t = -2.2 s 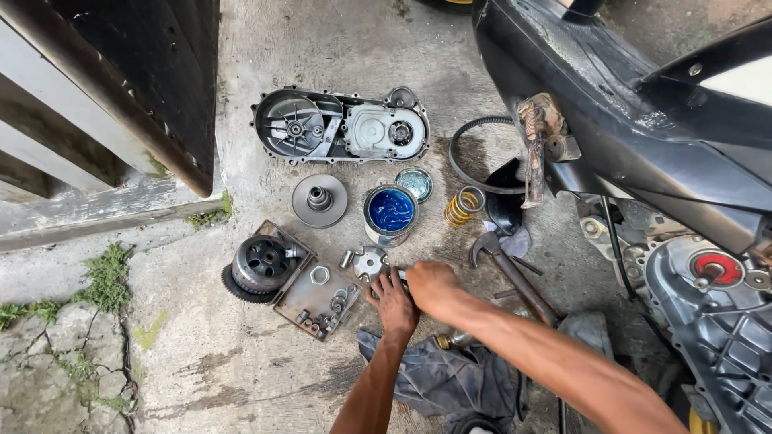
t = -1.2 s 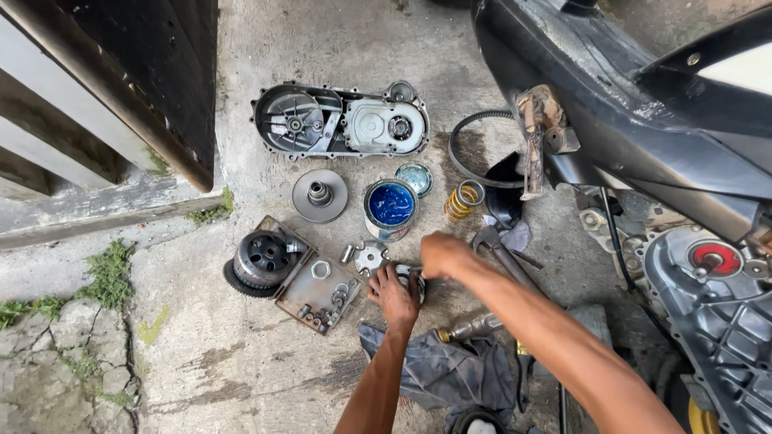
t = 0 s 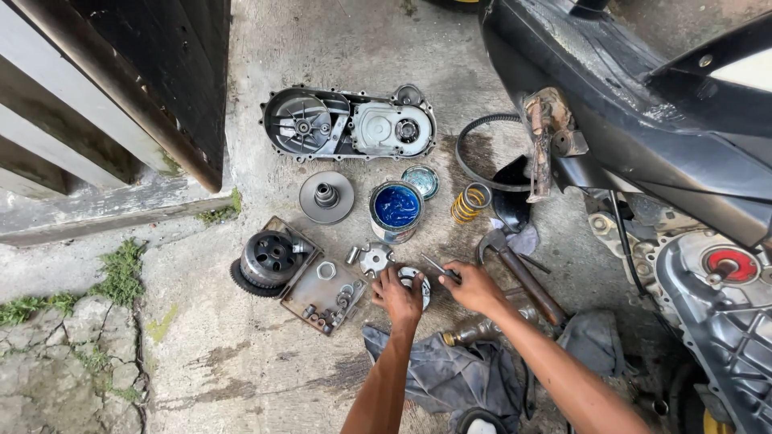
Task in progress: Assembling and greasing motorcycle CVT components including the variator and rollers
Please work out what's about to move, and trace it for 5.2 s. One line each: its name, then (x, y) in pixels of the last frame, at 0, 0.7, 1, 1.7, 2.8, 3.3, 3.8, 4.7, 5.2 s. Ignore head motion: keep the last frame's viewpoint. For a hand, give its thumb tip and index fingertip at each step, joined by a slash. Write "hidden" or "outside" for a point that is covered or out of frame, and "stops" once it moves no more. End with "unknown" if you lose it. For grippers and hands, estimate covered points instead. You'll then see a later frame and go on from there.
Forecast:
round silver variator pulley housing: (411, 286) (414, 289) (414, 289) (416, 293) (417, 298) (415, 298) (414, 301) (410, 296) (410, 295)
wooden-handled screwdriver: (449, 274) (452, 281) (455, 285) (469, 300) (461, 310) (461, 306) (467, 305) (465, 302) (468, 315)
left hand: (423, 277)/(404, 267) (423, 276)/(408, 268) (425, 277)/(407, 268) (438, 296)/(418, 270) (436, 302)/(422, 273) (435, 307)/(419, 297) (416, 302)/(416, 298) (429, 300)/(418, 291) (434, 301)/(416, 292)
right hand: (447, 282)/(445, 272) (449, 290)/(448, 281) (452, 293)/(450, 283) (467, 310)/(462, 300) (455, 319)/(450, 307) (458, 317)/(453, 309) (462, 314)/(454, 303) (461, 311)/(453, 297) (466, 325)/(460, 313)

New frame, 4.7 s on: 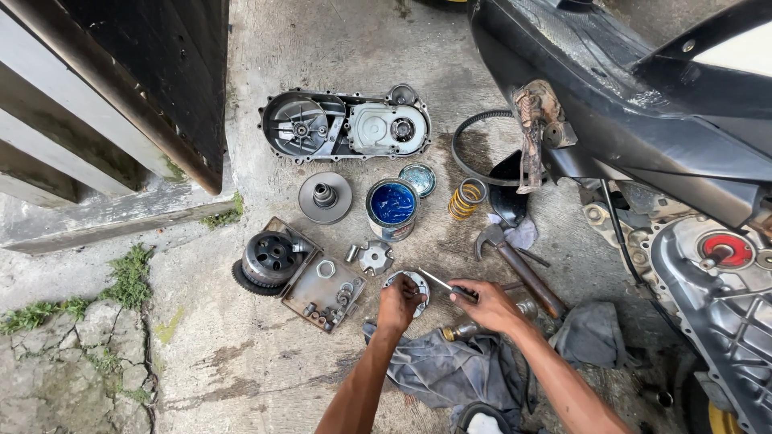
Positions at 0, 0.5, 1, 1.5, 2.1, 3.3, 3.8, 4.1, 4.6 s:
wooden-handled screwdriver: (460, 292) (462, 304) (460, 299) (460, 300) (464, 299) (461, 304) (455, 302) (451, 303) (445, 303)
left hand: (427, 294)/(416, 285) (431, 294)/(413, 286) (433, 294)/(416, 288) (424, 286)/(421, 284) (422, 296)/(418, 294) (422, 291)/(421, 288) (426, 292)/(407, 270) (425, 287)/(406, 263) (425, 284)/(407, 261)
right hand: (455, 301)/(448, 288) (461, 314)/(454, 304) (457, 307)/(449, 295) (457, 310)/(449, 298) (463, 310)/(455, 296) (458, 313)/(453, 301) (454, 309)/(446, 298) (450, 309)/(446, 293) (444, 309)/(439, 290)

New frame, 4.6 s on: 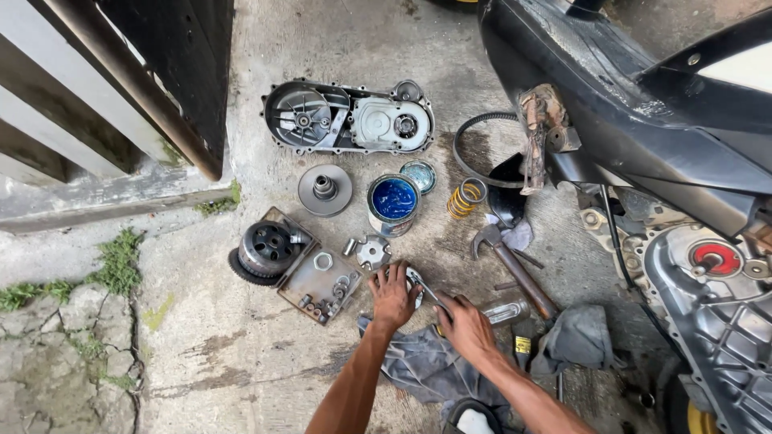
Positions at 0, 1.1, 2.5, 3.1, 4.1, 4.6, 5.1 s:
wooden-handled screwdriver: (442, 305) (424, 272) (428, 272) (438, 295) hidden hidden hidden
right hand: (441, 311)/(436, 292) (429, 278)/(431, 279) (432, 281)/(435, 278) (443, 302)/(437, 287) (420, 271)/(425, 265) (428, 264)/(429, 261) (405, 257)/(406, 263)

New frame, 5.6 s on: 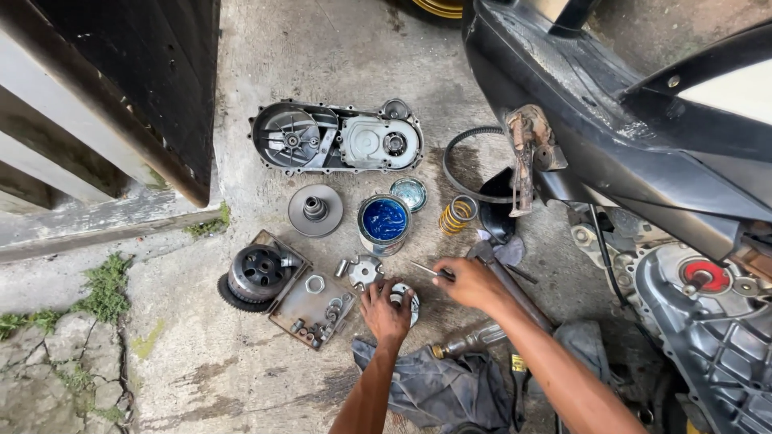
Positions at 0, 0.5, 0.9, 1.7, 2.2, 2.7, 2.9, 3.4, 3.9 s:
round silver variator pulley housing: (403, 301) (402, 304) (404, 302) (405, 301) (402, 289) (376, 287) stops
wooden-handled screwdriver: (442, 275) (454, 295) (448, 301) (457, 321) (458, 341) (471, 334) (474, 310) (458, 331) (456, 327)
left hand: (411, 293)/(401, 282) (413, 292)/(400, 283) (417, 292)/(402, 279) (426, 323)/(382, 280) (368, 285)/(390, 269) (338, 273)/(367, 264) (338, 268)/(365, 261) (349, 262)/(372, 259) (346, 262)/(377, 261)
right hand: (442, 284)/(437, 277) (447, 305)/(445, 293) (443, 306)/(441, 296) (421, 307)/(427, 323) (412, 305)/(422, 314) (445, 291)/(440, 292) (445, 290)/(451, 277) (452, 305)/(435, 293) (431, 305)/(439, 314)

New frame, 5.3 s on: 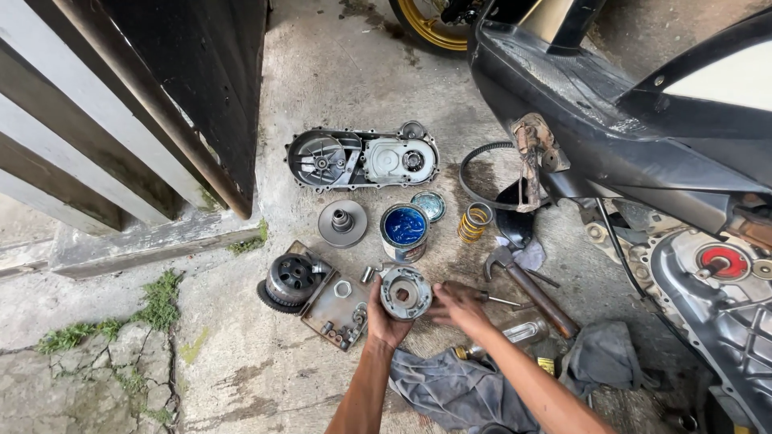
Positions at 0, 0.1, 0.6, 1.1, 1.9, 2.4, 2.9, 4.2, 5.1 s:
round silver variator pulley housing: (404, 293) (407, 295) (414, 306) (421, 306) (421, 300) (420, 298) (422, 294) (415, 293) (413, 294)
left hand: (376, 271)/(398, 272) (381, 274)/(403, 276) (411, 319)/(404, 295) (417, 312)/(397, 294) (419, 307)/(401, 292) (415, 316)/(397, 296) (396, 296)/(399, 301) (318, 331)/(321, 324) (317, 331)/(327, 325)
right hand: (433, 284)/(443, 293) (420, 297)/(430, 296) (428, 311)/(431, 316) (433, 311)/(439, 319) (431, 299)/(434, 303) (434, 299)/(443, 294) (448, 302)/(448, 297) (414, 321)/(418, 265) (451, 302)/(452, 290)

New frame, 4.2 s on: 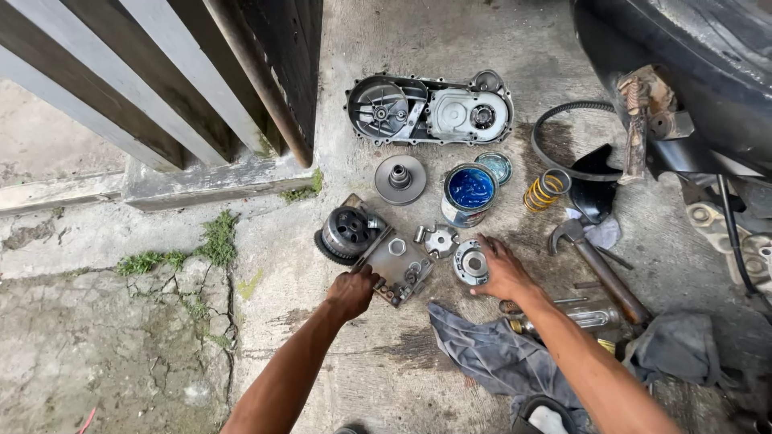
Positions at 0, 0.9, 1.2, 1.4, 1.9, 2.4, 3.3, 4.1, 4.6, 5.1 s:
left hand: (369, 290)/(372, 283) (367, 289)/(377, 284) (370, 291)/(380, 282) (376, 289)/(382, 283) (373, 289)/(377, 284) (372, 258)/(363, 255) (361, 259)/(331, 214) (386, 202)/(372, 177) (398, 188)/(385, 173) (403, 172)/(386, 161)
right hand: (470, 291)/(480, 234) (512, 277)/(513, 264) (517, 276)/(514, 266) (517, 276)/(513, 266) (517, 277)/(511, 267) (522, 275)/(515, 268) (522, 273)/(513, 268) (523, 270)/(513, 265) (523, 279)/(513, 268) (531, 288)/(522, 281)

